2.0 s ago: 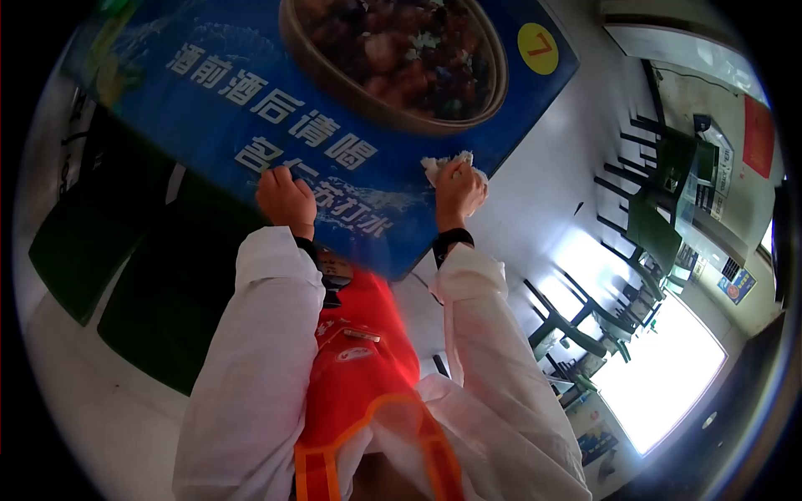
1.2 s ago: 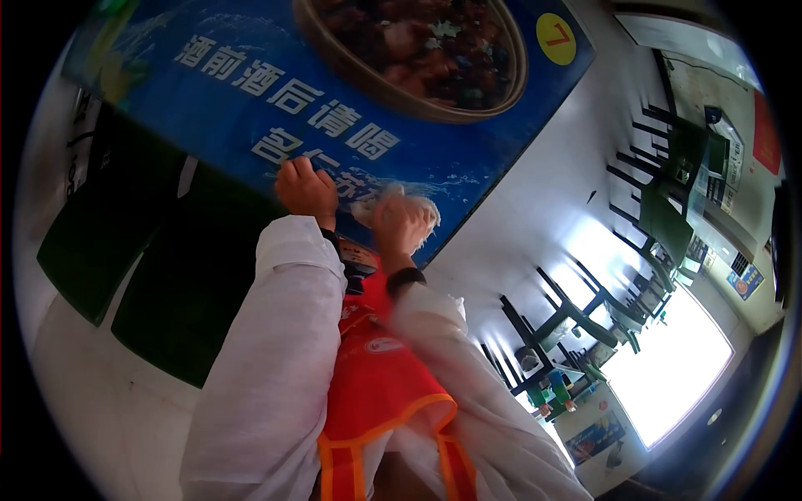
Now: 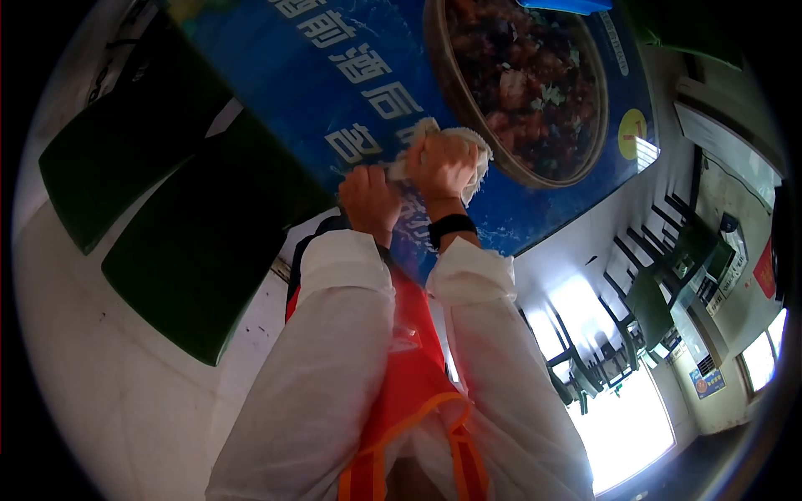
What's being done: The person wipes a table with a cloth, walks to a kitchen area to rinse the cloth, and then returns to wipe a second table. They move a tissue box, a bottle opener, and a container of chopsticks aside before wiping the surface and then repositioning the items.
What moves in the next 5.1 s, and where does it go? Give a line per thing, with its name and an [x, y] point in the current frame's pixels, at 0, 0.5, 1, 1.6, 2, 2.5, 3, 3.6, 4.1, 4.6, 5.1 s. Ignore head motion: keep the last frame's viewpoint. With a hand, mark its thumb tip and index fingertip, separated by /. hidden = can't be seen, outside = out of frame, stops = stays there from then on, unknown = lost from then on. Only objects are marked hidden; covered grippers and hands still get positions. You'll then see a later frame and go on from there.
off-white cleaning cloth: [449, 155] [458, 226] [460, 328] [548, 387] [594, 372] [610, 366] [627, 373] [645, 367] [656, 358] [670, 335] [670, 324]
left hand: [382, 179]/[379, 178] [387, 178]/[382, 176] [370, 259]/[370, 260] [536, 397]/[544, 383] [590, 373]/[592, 367] [613, 375]/[616, 372] [631, 376]/[633, 374] [645, 373]/[646, 371] [658, 361]/[661, 361] [673, 335]/[674, 335] [672, 321]/[672, 318]
right hand: [422, 139]/[429, 148] [439, 208]/[442, 213] [478, 320]/[470, 319] [543, 394]/[544, 385] [587, 383]/[589, 376] [601, 364]/[604, 359] [619, 373]/[621, 371] [639, 368]/[642, 364] [654, 353]/[656, 352] [664, 337]/[665, 336] [668, 329]/[667, 330]

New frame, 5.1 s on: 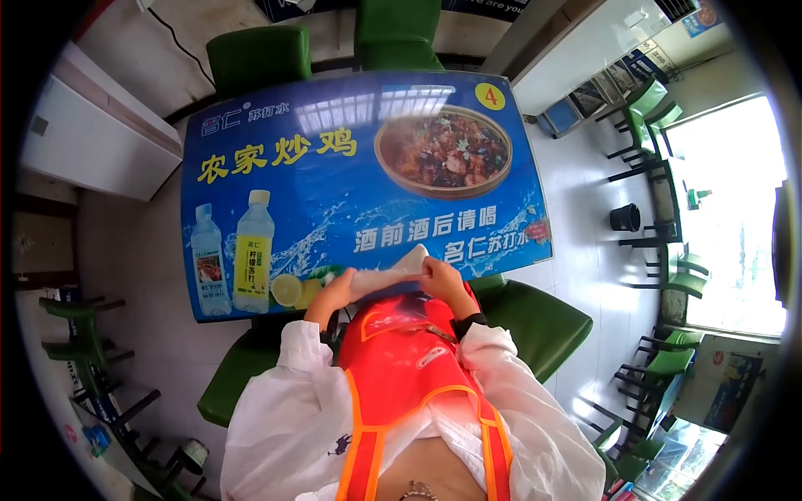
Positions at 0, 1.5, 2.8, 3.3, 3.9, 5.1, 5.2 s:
off-white cleaning cloth: [388, 274] [432, 121] [438, 145] [367, 255] [472, 261] [535, 203] [533, 203]
left hand: [349, 286]/[360, 268] [387, 156]/[395, 163] [420, 181]/[424, 190] [375, 279]/[374, 293] [446, 287]/[439, 296] [506, 222]/[507, 232] [504, 224]/[503, 235]
right hand: [424, 270]/[431, 270] [442, 160]/[435, 161] [418, 190]/[423, 194] [359, 281]/[364, 279] [453, 268]/[451, 271] [523, 234]/[523, 231] [523, 233]/[522, 230]

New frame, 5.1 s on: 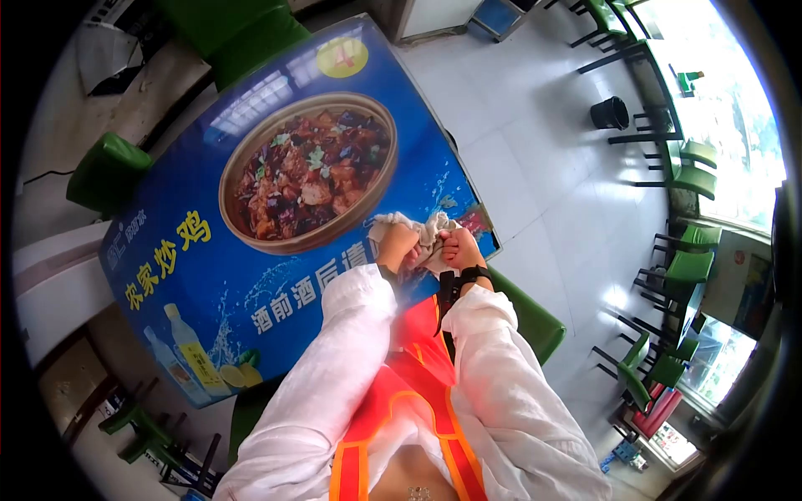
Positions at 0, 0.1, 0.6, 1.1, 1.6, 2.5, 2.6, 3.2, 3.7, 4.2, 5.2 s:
off-white cleaning cloth: [421, 238] [417, 241] [285, 345] [255, 370] [254, 371] [223, 365] [214, 370] [190, 348] [159, 295] [146, 263] [204, 370]
left hand: [413, 236]/[417, 251] [411, 239]/[414, 253] [258, 323]/[269, 324] [242, 353]/[251, 352] [236, 345]/[238, 344] [238, 324]/[214, 330] [230, 330]/[208, 335] [210, 324]/[191, 326] [179, 286]/[164, 293] [160, 248]/[145, 247] [226, 351]/[207, 343]
right hand: [448, 235]/[445, 233] [447, 234]/[443, 234] [329, 365]/[324, 357] [321, 408]/[315, 398] [333, 407]/[323, 400] [407, 185]/[416, 168] [417, 175]/[428, 156] [244, 343]/[230, 335] [185, 250]/[185, 246] [167, 231]/[164, 222] [240, 349]/[228, 334]

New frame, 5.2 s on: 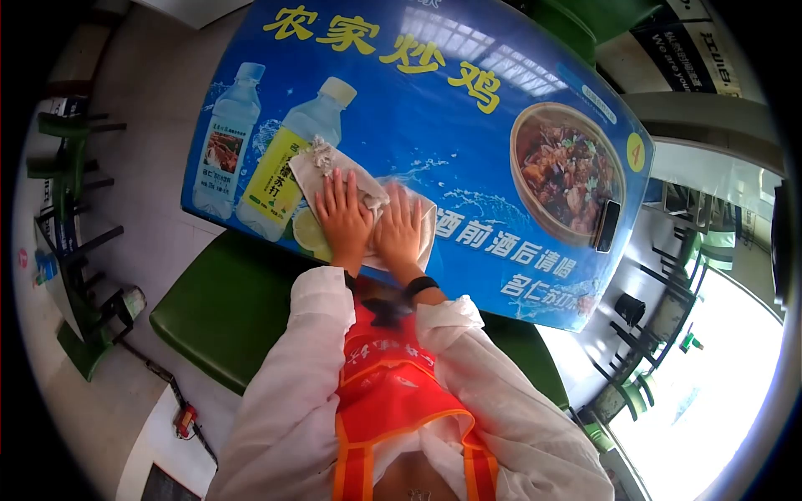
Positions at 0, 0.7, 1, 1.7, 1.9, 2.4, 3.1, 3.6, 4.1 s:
off-white cleaning cloth: [366, 207] [504, 259] [534, 271] [323, 217] [301, 193] [279, 159] [287, 162] [478, 219] [499, 207]
left hand: [357, 203]/[350, 172] [503, 270]/[508, 243] [536, 289]/[545, 263] [291, 220]/[261, 206] [275, 204]/[245, 197] [262, 176]/[232, 164] [258, 178]/[232, 171] [367, 237]/[354, 211] [411, 171]/[386, 148]
right hand: [381, 219]/[386, 191] [526, 279]/[541, 260] [555, 290]/[573, 276] [348, 218]/[356, 181] [331, 181]/[337, 144] [311, 136]/[311, 104] [316, 143]/[316, 113] [523, 250]/[544, 233] [518, 211]/[548, 208]

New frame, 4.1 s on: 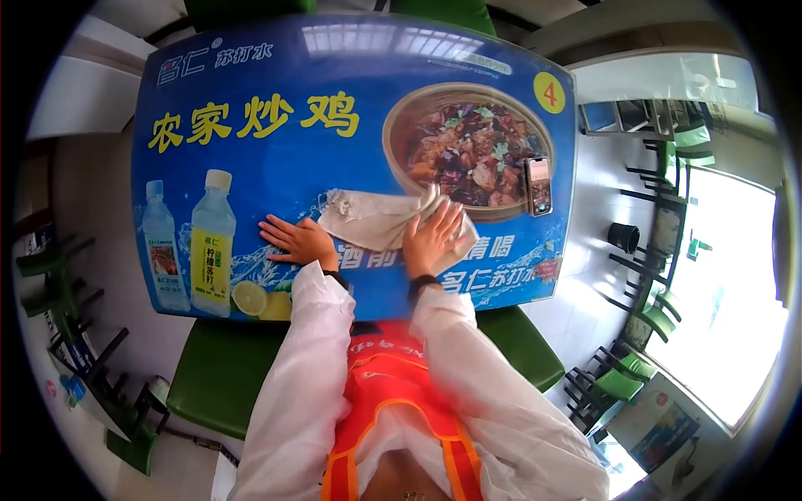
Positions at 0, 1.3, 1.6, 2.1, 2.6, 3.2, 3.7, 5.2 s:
off-white cleaning cloth: [395, 222] [268, 135] [350, 76] [436, 43] [290, 161] [389, 257] [341, 321] [304, 263]
left hand: [298, 225]/[268, 215] [294, 221]/[268, 216] [297, 222]/[268, 217] [304, 222]/[271, 218] [293, 221]/[263, 216] [337, 296]/[313, 280] [328, 352]/[314, 337] [295, 265]/[307, 275]
right hand: [418, 217]/[448, 202] [239, 170]/[232, 124] [343, 42]/[347, 23] [425, 45]/[431, 26] [277, 178]/[263, 150] [371, 263]/[378, 228] [324, 329]/[314, 306] [349, 265]/[348, 269]

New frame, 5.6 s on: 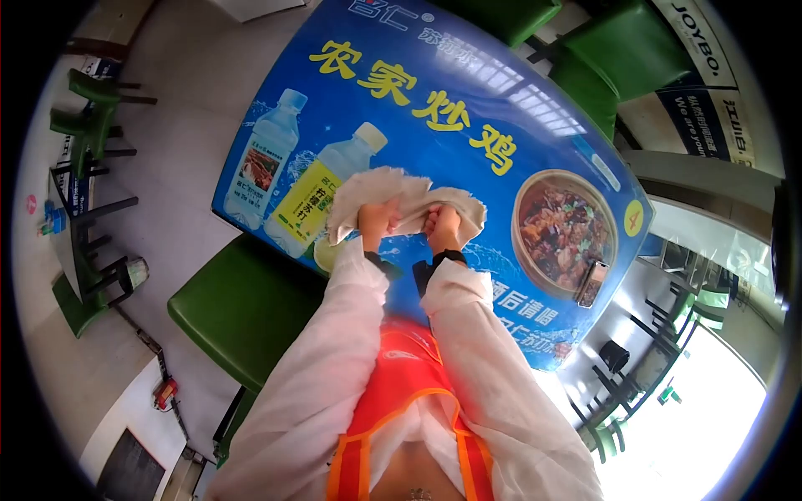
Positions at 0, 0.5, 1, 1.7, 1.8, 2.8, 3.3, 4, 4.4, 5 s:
off-white cleaning cloth: [406, 204] [398, 134] [404, 104] [376, 225] [376, 241] [265, 413] [223, 434] [150, 422] [119, 387] [136, 417]
left hand: [398, 195]/[397, 216] [403, 128]/[405, 150] [406, 102]/[406, 121] [385, 256]/[391, 269] [386, 276]/[394, 290] [302, 442]/[311, 441] [231, 448]/[243, 446] [171, 436]/[171, 433] [170, 439]/[171, 437] [168, 442]/[170, 441]
right hand: [439, 204]/[435, 208] [424, 119]/[419, 120] [423, 90]/[418, 91] [387, 243]/[392, 243] [387, 255]/[392, 260] [268, 406]/[269, 397] [214, 426]/[217, 420] [142, 419]/[143, 416] [112, 387]/[111, 380] [131, 417]/[132, 414]

